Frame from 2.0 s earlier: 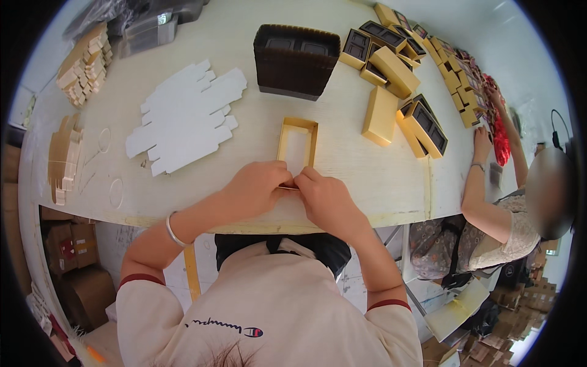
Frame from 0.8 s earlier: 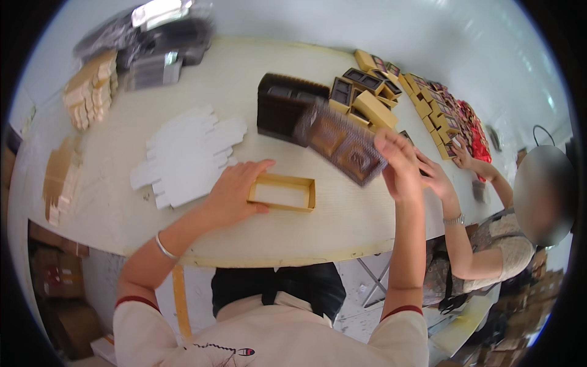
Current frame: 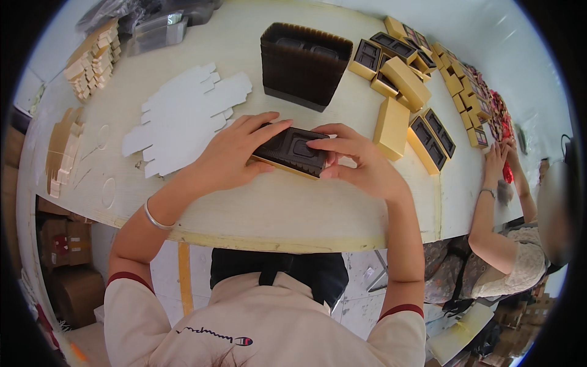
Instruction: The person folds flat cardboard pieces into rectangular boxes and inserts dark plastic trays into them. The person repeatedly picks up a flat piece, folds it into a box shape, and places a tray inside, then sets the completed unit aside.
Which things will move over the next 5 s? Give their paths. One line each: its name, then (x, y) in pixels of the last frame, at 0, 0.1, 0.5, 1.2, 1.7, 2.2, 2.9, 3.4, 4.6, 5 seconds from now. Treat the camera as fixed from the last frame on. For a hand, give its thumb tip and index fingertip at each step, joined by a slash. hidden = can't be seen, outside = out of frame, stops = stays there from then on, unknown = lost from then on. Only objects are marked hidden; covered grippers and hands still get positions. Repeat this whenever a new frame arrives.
gold cardboard box: (288, 161) (287, 159) (281, 165) (289, 165) (291, 162) (291, 152) (454, 59) (449, 102) stops
dark plastic tray: (291, 150) (290, 149) (284, 158) (290, 157) (293, 154) (291, 143) (465, 59) (452, 100) stops
gold cardboard box: hidden hidden hidden hidden hidden hidden (167, 107) (172, 111) (309, 202) (311, 202)
left hand: (266, 168)/(288, 122) (264, 169)/(288, 122) (262, 176)/(293, 131) (270, 173)/(292, 130) (276, 172)/(291, 130) (275, 164)/(288, 122) (237, 134)/(232, 101) (165, 155)/(162, 149) (292, 252)/(299, 241) (274, 240)/(280, 233)
right hand: (321, 176)/(311, 146) (320, 174)/(310, 147) (327, 174)/(305, 154) (296, 201)/(294, 150) (315, 189)/(312, 146) (313, 174)/(315, 126) (456, 97)/(473, 74) (368, 150)/(375, 115) outside (335, 263)/(338, 244)

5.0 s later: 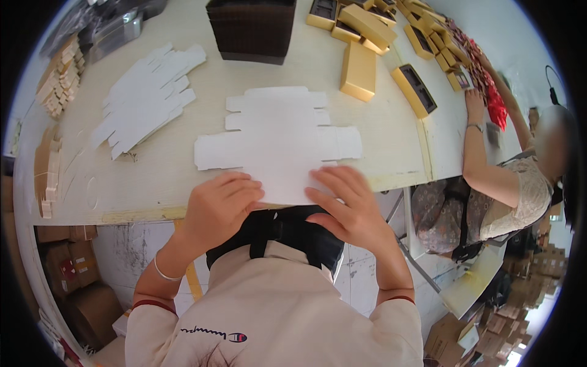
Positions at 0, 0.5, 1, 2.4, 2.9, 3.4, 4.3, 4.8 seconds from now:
gold cardboard box: (278, 147) (285, 147) (283, 156) (278, 176) (266, 150) (273, 147) (276, 132) (281, 128)
left hand: (254, 201)/(258, 191) (271, 201)/(275, 170) (273, 188)/(272, 178) (263, 203)/(267, 173) (263, 168)/(255, 158) (248, 201)/(258, 166) (276, 172)/(271, 167) (276, 173)/(279, 156)
right hand: (322, 214)/(320, 193) (311, 194)/(312, 172) (305, 190)/(303, 179) (289, 209)/(297, 199) (282, 175)/(275, 146) (286, 193)/(295, 172) (297, 201)/(283, 180) (293, 177)/(292, 168)

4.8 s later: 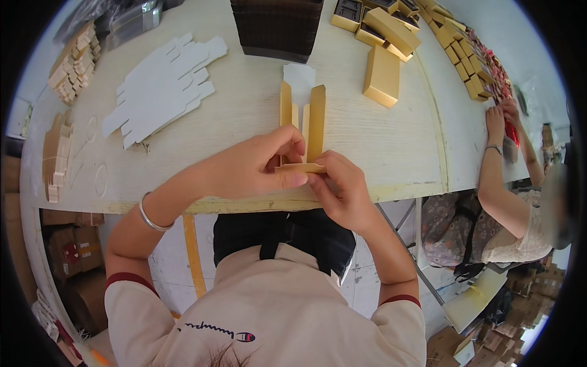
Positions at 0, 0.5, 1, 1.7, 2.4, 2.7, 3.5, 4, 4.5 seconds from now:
gold cardboard box: (302, 130) (300, 127) (304, 129) (299, 130) (291, 124) (293, 124) (294, 157) (287, 151) (291, 154)
left hand: (293, 176)/(297, 158) (301, 164)/(301, 139) (285, 176)/(281, 168) (269, 187)/(287, 166) (281, 166)/(281, 155) (287, 164)/(290, 160) (279, 197)/(283, 175) (283, 197)/(286, 188) (278, 200)/(275, 195)
right hand: (309, 181)/(310, 171) (309, 174)/(307, 150) (307, 186)/(299, 170) (332, 173)/(318, 146) (304, 161)/(308, 157) (314, 174)/(305, 157) (301, 198)/(302, 181) (303, 199)/(291, 177) (296, 205)/(295, 194)

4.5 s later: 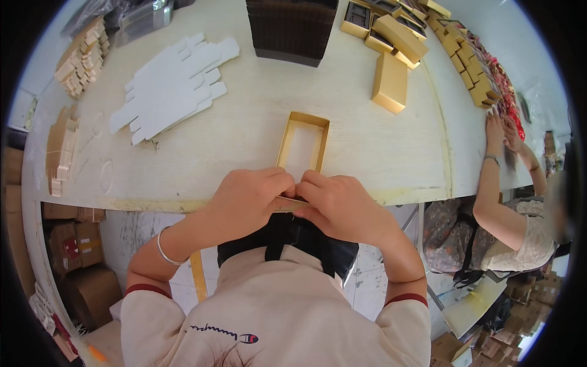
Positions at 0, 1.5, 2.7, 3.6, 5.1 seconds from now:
gold cardboard box: (301, 156) (312, 119) (290, 139) (324, 136) (445, 61)
dark plastic tray: hidden (354, 108) (290, 124) (329, 117) hidden
gold cardboard box: hidden hidden hidden (167, 82) (178, 90)
left hand: (287, 201)/(284, 196) (268, 129)/(279, 79) (259, 143)/(285, 96) (264, 127)/(269, 81) (170, 160)/(167, 135)
right hand: (304, 206)/(304, 196) (391, 101)/(376, 85) (329, 150)/(322, 129) (342, 165)/(344, 125) (285, 159)/(274, 132)

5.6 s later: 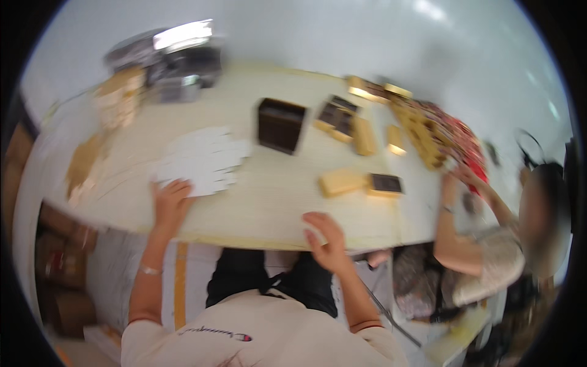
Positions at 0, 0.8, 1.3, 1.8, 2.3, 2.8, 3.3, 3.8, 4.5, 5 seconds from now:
gold cardboard box: (200, 162) hidden hidden (273, 148) (276, 209) (277, 204) (274, 214) (284, 208) (280, 227) (280, 221)
left hand: (189, 198)/(191, 189) (180, 183)/(178, 190) (210, 196)/(210, 194) (220, 222)/(226, 211) (248, 251)/(254, 242) (255, 234)/(256, 226) (261, 258)/(265, 246) (270, 237)/(269, 218) (273, 220)/(280, 222) (271, 245)/(277, 222)
right hand: (307, 230)/(306, 218) (310, 251)/(315, 243) (310, 237)/(315, 223) (306, 233)/(314, 216) (297, 260)/(296, 243) (300, 239)/(300, 233) (288, 264)/(288, 247) (286, 238)/(290, 219) (283, 268)/(285, 259) (282, 254)/(285, 240)

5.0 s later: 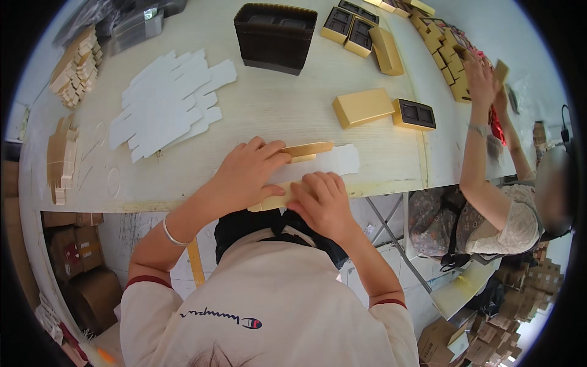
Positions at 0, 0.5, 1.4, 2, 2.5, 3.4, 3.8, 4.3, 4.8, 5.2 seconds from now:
gold cardboard box: (289, 171) (292, 175) (292, 163) (287, 139) (287, 137) (294, 139) (290, 162) (287, 156) (286, 154) (291, 146)
left hand: (279, 193)/(284, 163) (283, 191)/(280, 176) (266, 206)/(273, 185) (286, 179)/(278, 175) (287, 179)/(288, 159) (258, 178)/(266, 155) (266, 189)/(281, 168) (277, 192)/(274, 184) (285, 190)/(279, 185) (288, 180)/(292, 158)
right hand: (293, 203)/(296, 187) (300, 191)/(301, 185) (295, 204)/(300, 190) (305, 212)/(290, 186) (295, 176)/(300, 161) (305, 173)/(305, 164) (333, 193)/(316, 169) (294, 190)/(300, 188) (310, 208)/(298, 186) (298, 181)/(302, 168)

